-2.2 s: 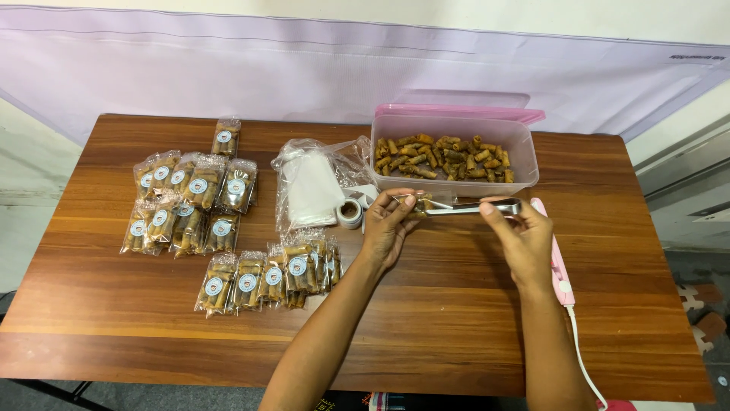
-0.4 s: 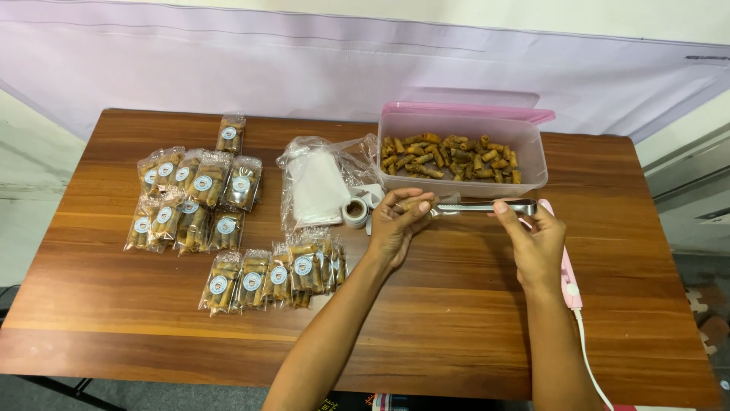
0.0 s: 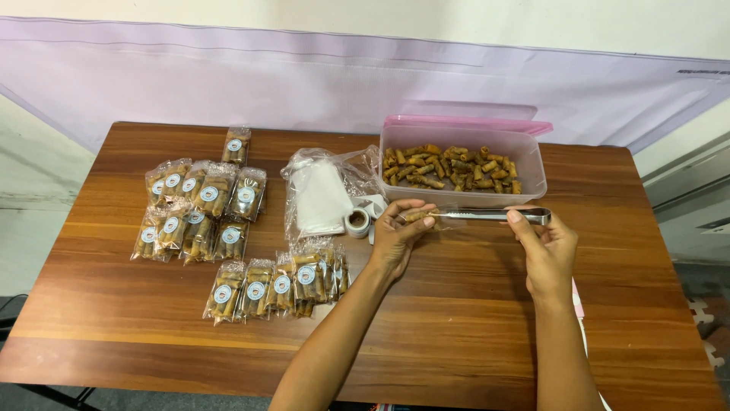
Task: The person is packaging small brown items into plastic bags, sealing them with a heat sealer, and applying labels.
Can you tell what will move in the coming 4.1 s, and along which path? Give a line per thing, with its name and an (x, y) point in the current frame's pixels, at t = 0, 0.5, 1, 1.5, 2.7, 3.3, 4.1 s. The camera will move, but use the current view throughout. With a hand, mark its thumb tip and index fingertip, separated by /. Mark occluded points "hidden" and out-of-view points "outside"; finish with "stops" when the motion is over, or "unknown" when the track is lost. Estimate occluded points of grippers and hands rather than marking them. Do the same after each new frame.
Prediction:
metal tongs: (493, 213) (512, 201) (466, 158) (462, 145) (501, 209) (485, 221) (484, 229)
small brown snack roll: hidden hidden hidden (427, 146) (458, 186) (430, 211) hidden
left hand: (433, 219)/(421, 202) (427, 212)/(416, 199) (415, 200)/(406, 191) (417, 197)/(407, 189) (423, 211)/(401, 190) (427, 215)/(407, 192) (447, 228)/(430, 210)
right hand: (509, 212)/(514, 206) (527, 200)/(532, 195) (454, 163)/(458, 148) (467, 150)/(473, 144) (522, 211)/(519, 219) (500, 216)/(501, 224) (493, 223)/(495, 224)

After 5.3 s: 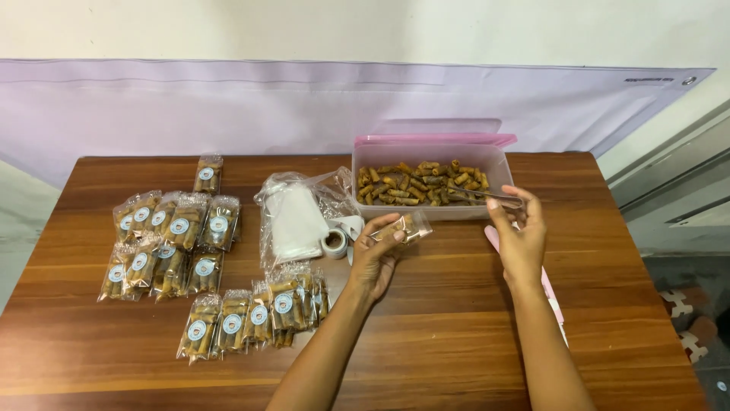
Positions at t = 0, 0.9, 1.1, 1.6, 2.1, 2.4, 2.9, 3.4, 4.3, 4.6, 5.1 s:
small clear bag of snack rolls: (403, 228) (400, 222) (411, 235) (422, 250) (414, 253) stops
left hand: (404, 232)/(395, 213) (398, 229)/(391, 212) (409, 232)/(405, 217) (410, 228)/(406, 227) (409, 232)/(404, 228) (415, 232)/(410, 230) stops
right hand: (489, 201)/(504, 188) (412, 238)/(425, 223) (434, 223)/(434, 219) (440, 231)/(445, 228) (421, 244)/(427, 234) (426, 241)/(429, 236) (429, 234)/(429, 233) (430, 237)/(430, 233) stops

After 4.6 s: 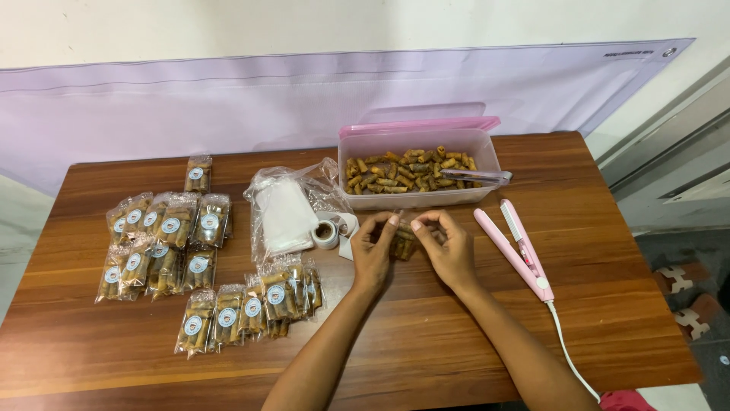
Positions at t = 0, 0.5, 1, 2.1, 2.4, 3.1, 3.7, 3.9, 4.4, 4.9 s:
pink heat sealer: (518, 252) (518, 252) (511, 238) (459, 211) (441, 207) (457, 215) (442, 232) stops
right hand: (414, 224)/(416, 222) (414, 227)/(414, 218) (493, 238)/(513, 225) (439, 234)/(450, 209) (413, 225)/(422, 198) (439, 230)/(454, 211) (423, 244)/(441, 235) stops

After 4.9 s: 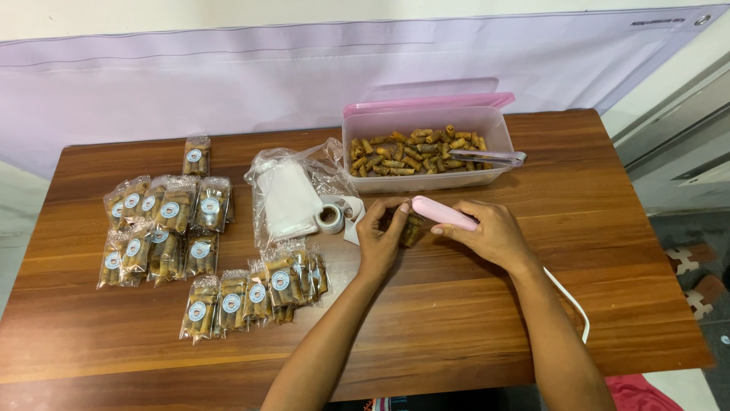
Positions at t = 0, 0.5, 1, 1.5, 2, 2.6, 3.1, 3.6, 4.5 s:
small clear bag of snack rolls: (412, 226) (412, 226) (408, 220) (408, 217) (411, 219) (408, 211) (422, 207) stops
pink heat sealer: (454, 218) (454, 218) (489, 218) (493, 220) (504, 223) (515, 230) (515, 230) (515, 230) (499, 226)
right hand: (436, 228)/(449, 221) (437, 229)/(450, 222) (467, 236)/(491, 216) (474, 235)/(500, 207) (467, 209)/(481, 191) (413, 206)/(415, 197) (435, 200)/(430, 196) (436, 200)/(433, 191) (485, 241)/(500, 217)

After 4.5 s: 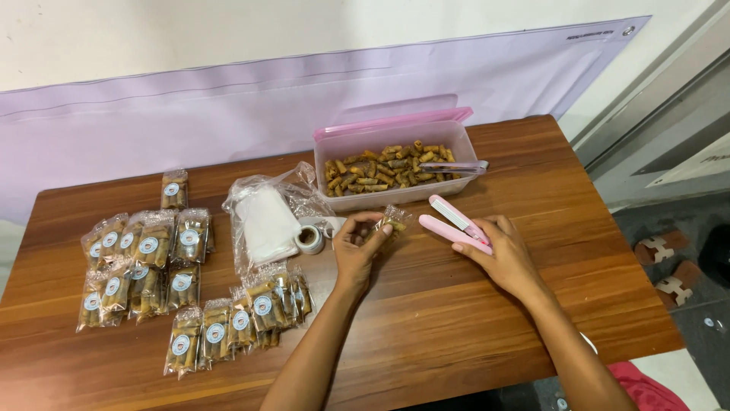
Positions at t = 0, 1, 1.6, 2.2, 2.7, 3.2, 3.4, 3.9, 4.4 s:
small clear bag of snack rolls: (390, 223) (377, 223) (378, 224) (378, 224) (374, 225) (375, 230) (375, 231) (377, 230) (385, 225)
pink heat sealer: (465, 232) (431, 232) (432, 233) (431, 230) (420, 224) (419, 225) (420, 226) (421, 227) (462, 218)
right hand: (456, 247)/(469, 223) (429, 241)/(429, 230) (428, 242)/(429, 232) (428, 240)/(431, 229) (414, 236)/(415, 221) (413, 237)/(416, 225) (414, 237)/(416, 226) (413, 237)/(417, 226) (454, 234)/(466, 216)

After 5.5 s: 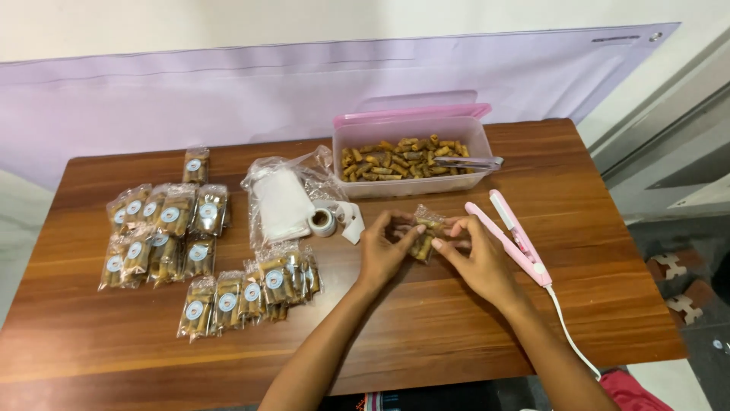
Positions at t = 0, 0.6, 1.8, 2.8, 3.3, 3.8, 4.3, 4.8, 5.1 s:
small clear bag of snack rolls: (425, 236) (381, 255) (373, 256) stops
roll of sticker labels: (323, 220) (323, 220) (344, 223) (377, 216) (368, 221) (372, 220) (372, 220) (370, 219) (348, 211)
left hand: (425, 227)/(412, 214) (392, 269)/(387, 252) (351, 235)/(341, 231) (375, 220)/(376, 222) (360, 216)/(361, 220) (371, 220)/(370, 221) (371, 221)/(368, 221) (369, 219)/(366, 223) (350, 214)/(347, 217)
right hand: (433, 242)/(453, 235) (399, 249)/(416, 239) (365, 241)/(358, 227) (377, 229)/(382, 220) (378, 231)/(382, 220) (381, 227)/(385, 220) (380, 229)/(379, 218) (390, 230)/(380, 234) (398, 215)/(399, 211)

